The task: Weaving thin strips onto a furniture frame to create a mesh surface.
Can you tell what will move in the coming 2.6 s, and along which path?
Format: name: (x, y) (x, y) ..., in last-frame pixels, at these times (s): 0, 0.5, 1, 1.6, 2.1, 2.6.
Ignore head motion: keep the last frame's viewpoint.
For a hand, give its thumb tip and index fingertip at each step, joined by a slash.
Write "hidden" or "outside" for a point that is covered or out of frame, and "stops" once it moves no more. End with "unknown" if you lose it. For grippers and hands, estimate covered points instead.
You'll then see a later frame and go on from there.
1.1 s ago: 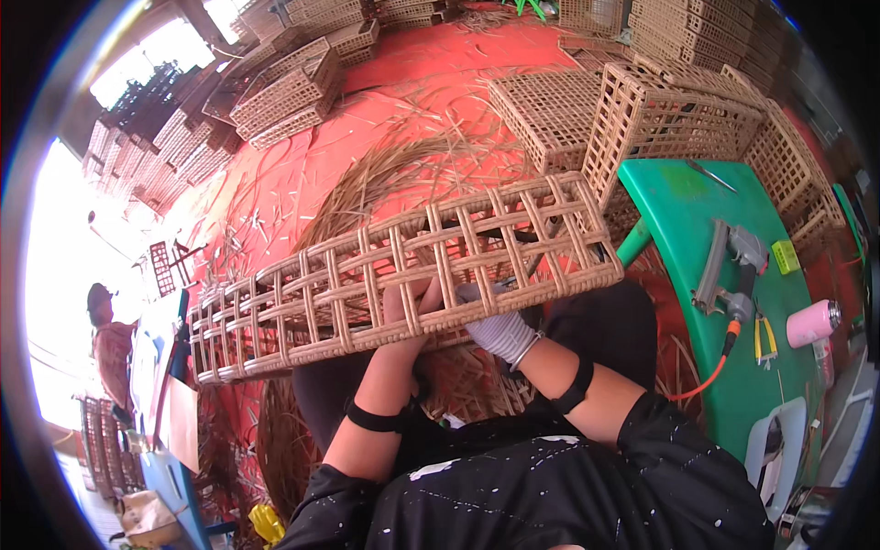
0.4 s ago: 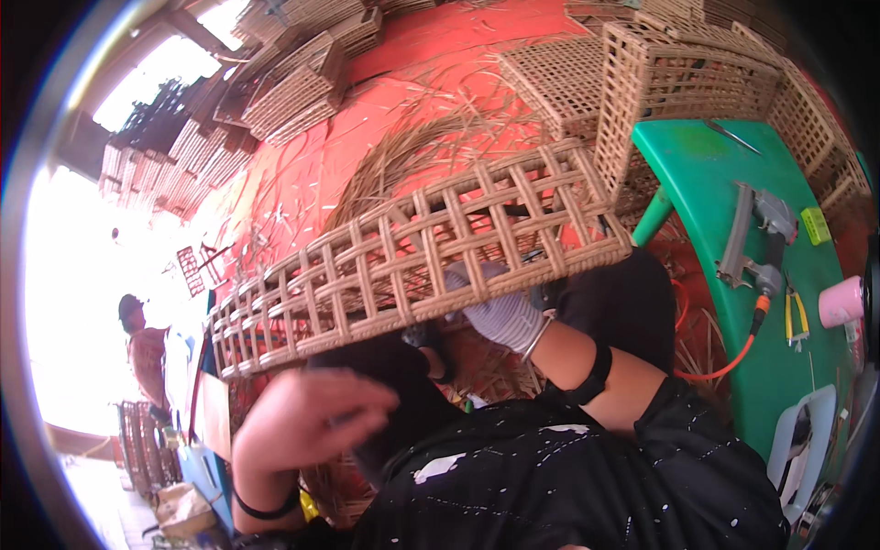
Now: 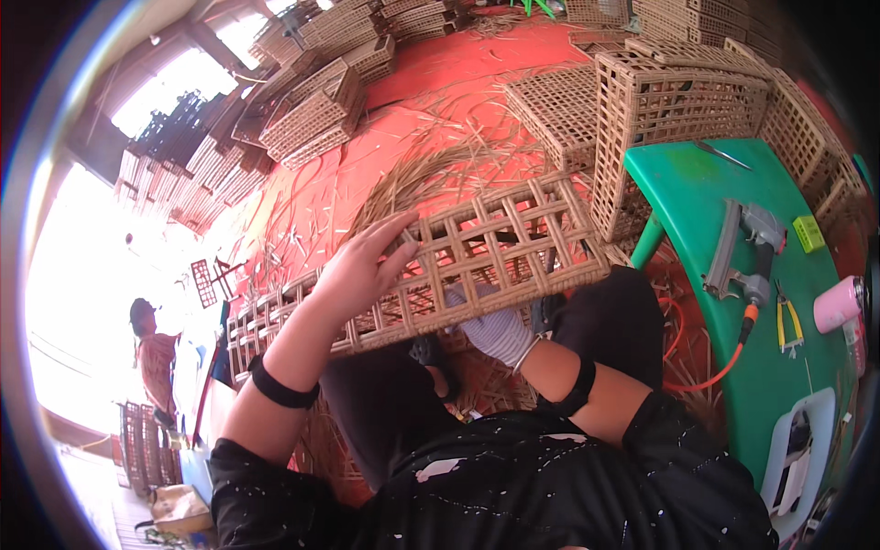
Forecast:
long woven wicker furniture frame: (424, 271) (399, 275) (369, 341) (373, 389) (385, 378) (386, 394)
thin brown weaving strip: hidden (363, 239) (404, 348) (444, 451) (444, 432) (444, 445)
left hand: (416, 249)/(409, 218) (338, 234)/(343, 231) (431, 456)/(424, 447) (418, 433)/(431, 389) (430, 378)/(439, 347) (442, 400)/(443, 367)
right hand: (443, 303)/(442, 287) (442, 319)/(437, 298) (445, 385)/(413, 360) (439, 458)/(413, 437) (446, 430)/(423, 395) (470, 358)/(490, 361)

